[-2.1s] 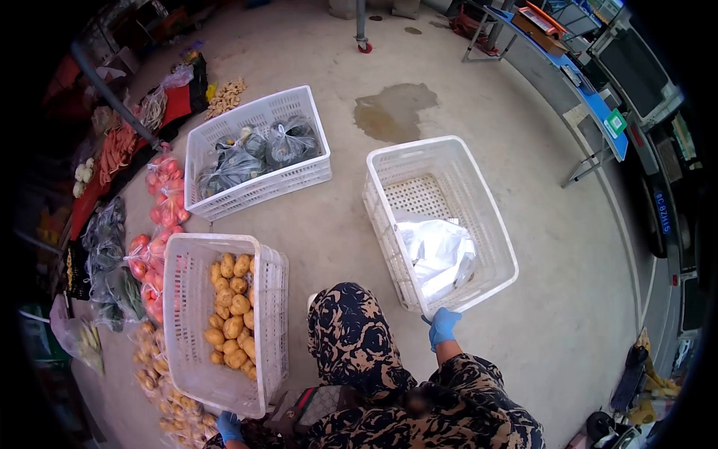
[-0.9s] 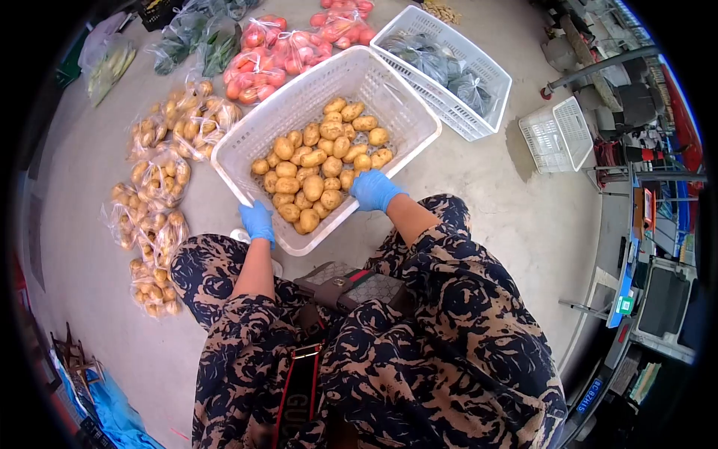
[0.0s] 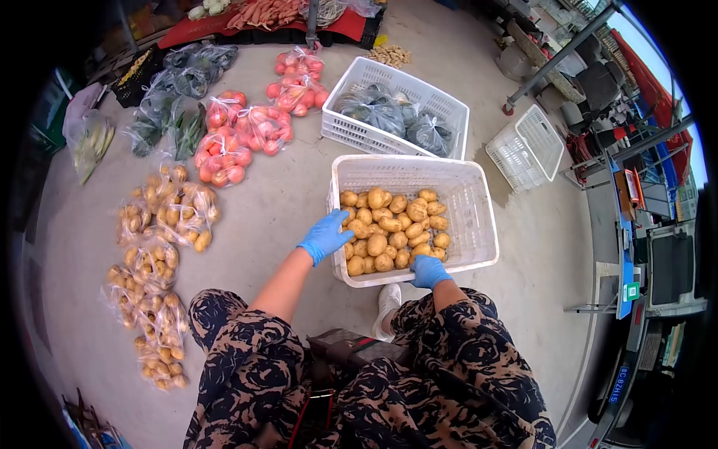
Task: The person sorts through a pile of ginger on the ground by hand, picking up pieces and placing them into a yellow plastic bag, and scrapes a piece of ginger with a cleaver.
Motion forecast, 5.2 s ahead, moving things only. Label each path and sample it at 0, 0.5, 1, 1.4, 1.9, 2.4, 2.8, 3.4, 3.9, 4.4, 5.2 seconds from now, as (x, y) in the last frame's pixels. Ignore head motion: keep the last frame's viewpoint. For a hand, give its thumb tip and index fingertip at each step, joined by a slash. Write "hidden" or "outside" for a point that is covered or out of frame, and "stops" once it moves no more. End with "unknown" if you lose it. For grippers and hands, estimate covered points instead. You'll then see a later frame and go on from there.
wooden folding stool with black woven seat: hidden hidden (309, 352) (308, 356) (289, 350) (361, 397) (451, 402) (502, 446) (568, 403) (631, 275) (589, 103)
left hand: (347, 232)/(341, 210) (252, 263)/(243, 245) (243, 229)/(236, 218) (201, 286)/(193, 273) (97, 295)/(92, 280) (176, 431)/(166, 415) (202, 404)/(190, 379) outside (465, 261)/(448, 251) (569, 155)/(551, 139) (561, 242)/(556, 248)
right hand: (413, 277)/(417, 270) (328, 290)/(335, 283) (329, 362)/(332, 359) (317, 379)/(325, 376) (278, 394)/(294, 387) outside/(397, 446) outside outside (584, 421)/(582, 422) (650, 286)/(649, 287) (618, 103)/(618, 106)

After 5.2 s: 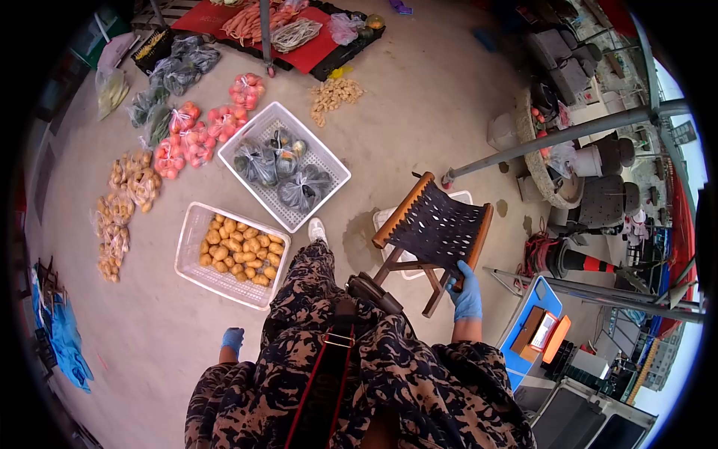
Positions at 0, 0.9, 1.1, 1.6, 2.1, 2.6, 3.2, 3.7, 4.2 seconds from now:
wooden folding stool with black woven seat: (432, 236) (437, 106) (422, 98) (428, 110) (385, 119) stops
left hand: (243, 330)/(243, 331) (302, 245)/(302, 251) (342, 146)/(337, 152) (366, 125)/(362, 128) (327, 71)/(325, 73) (343, 40)/(338, 41) (337, 77)/(333, 79) (325, 77)/(317, 79) (345, 82)/(336, 86)
right hand: (461, 263)/(460, 266) (457, 85)/(458, 87) (439, 76)/(439, 79) (440, 94)/(439, 98) (397, 62)/(396, 65) (353, 41)/(355, 44) (348, 62)/(347, 64) (341, 80)/(340, 79) (354, 64)/(353, 61)

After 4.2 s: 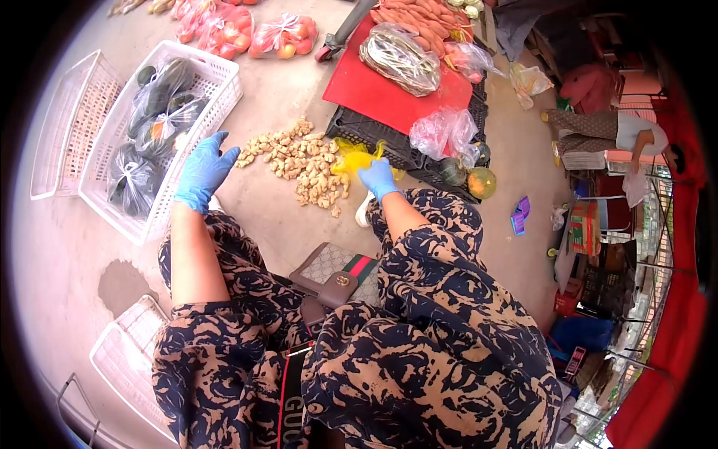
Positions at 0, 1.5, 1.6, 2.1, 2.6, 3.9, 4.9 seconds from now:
yellow plastic bag: (359, 158) (413, 116) stops
large knobby ginger root: hidden hidden hidden (298, 122) (295, 114) (310, 113) (298, 108)
left hand: (235, 150)/(223, 134) (239, 134)/(233, 115) (238, 137)/(233, 117) (236, 135)/(229, 117) (245, 130)/(232, 118) (301, 102)/(313, 101) (279, 98)/(301, 92)
right hand: (361, 166)/(372, 164) (308, 148)/(318, 147) (307, 145)/(315, 142) (300, 127)/(306, 118) (303, 114)/(302, 112) (340, 107)/(333, 101) (331, 113)/(333, 102)

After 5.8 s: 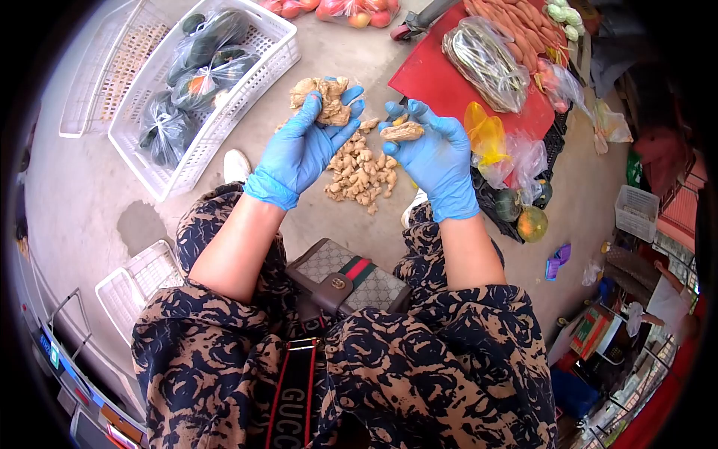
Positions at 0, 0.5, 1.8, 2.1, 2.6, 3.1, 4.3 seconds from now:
large knobby ginger root: (323, 100) (358, 123) (349, 133) (350, 140) (355, 151) (350, 159) (347, 163)
handful of small ginger pieces: (402, 131) (363, 154) (388, 149) (404, 133) (379, 138) hidden hidden
left hand: (311, 94)/(340, 86) (339, 114)/(368, 108) (356, 136)/(357, 125) (343, 131)/(352, 129) (363, 156)/(358, 145) (350, 143)/(358, 141) (354, 154)/(359, 157)
right hand: (436, 105)/(412, 104) (352, 160)/(365, 143) (365, 157)/(379, 144) (376, 147)/(374, 143) (381, 158)/(386, 145) (380, 163)/(367, 129) (368, 165)/(365, 136)

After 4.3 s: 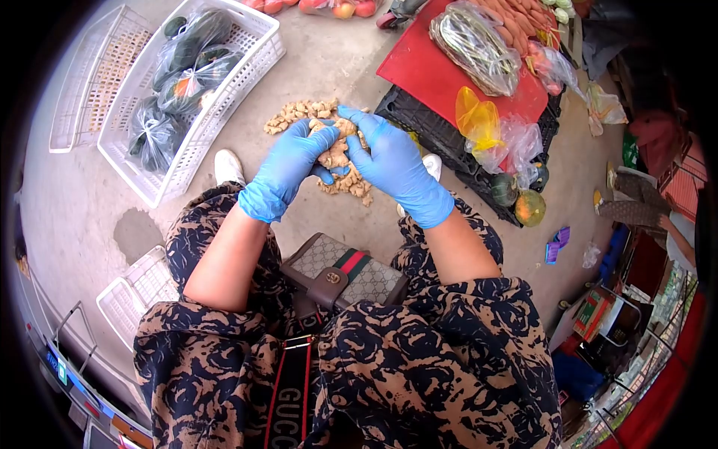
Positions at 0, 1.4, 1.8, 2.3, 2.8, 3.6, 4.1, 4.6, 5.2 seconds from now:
large knobby ginger root: (331, 139) (336, 145) (331, 120) (330, 128) (336, 142) (335, 153) (335, 159) (332, 160) (317, 130)
handful of small ginger pieces: hidden (421, 151) (380, 157) (386, 137) (382, 169) (374, 154) (375, 179) (384, 170) (401, 155)
left hand: (337, 128)/(343, 133) (329, 134)/(344, 122) (296, 113)/(324, 108) (309, 108)/(319, 108) (310, 116)/(335, 125) (325, 129)/(338, 140) (338, 147)/(337, 138) (308, 137)/(344, 148) (290, 112)/(309, 101)
right hand: (352, 140)/(347, 112) (434, 109)/(429, 110) (369, 129)/(357, 109) (356, 133)/(354, 113) (359, 150)/(356, 157) (350, 153)/(352, 148) (344, 164)/(340, 164) (346, 164)/(331, 155) (438, 125)/(389, 122)

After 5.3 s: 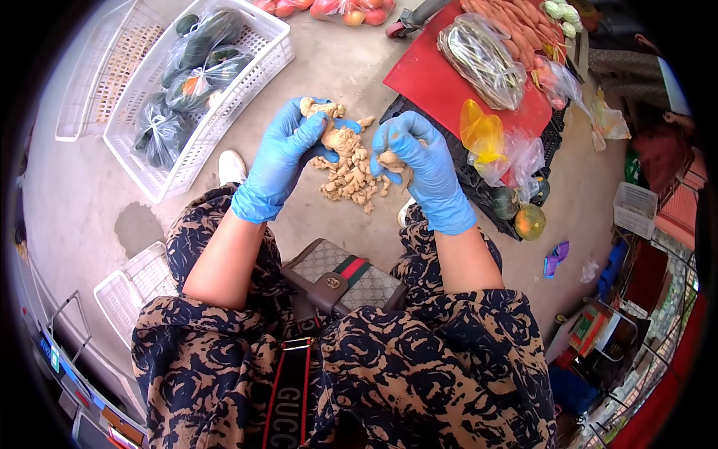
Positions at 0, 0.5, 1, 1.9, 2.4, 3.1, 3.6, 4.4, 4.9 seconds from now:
large knobby ginger root: (334, 129) (333, 142) (328, 131) (338, 147) (332, 132) (283, 101) (192, 85) (194, 105) (126, 201)
handful of small ginger pieces: (396, 162) (378, 164) (355, 156) (381, 163) (390, 178) (381, 174) (335, 251) hidden hidden
left hand: (322, 117)/(330, 106) (349, 163)/(351, 134) (338, 143)/(347, 135) (354, 158)/(352, 135) (342, 137)/(349, 117) (265, 94)/(284, 80) (170, 91)/(194, 64) (188, 99)/(210, 90) (113, 206)/(130, 191)
right hand: (396, 139)/(384, 133) (351, 170)/(360, 153) (348, 163)/(362, 160) (366, 149)/(366, 144) (389, 141)/(382, 137) (378, 139)/(357, 147) (312, 231)/(309, 250) (390, 170)/(394, 168) (216, 145)/(228, 151)

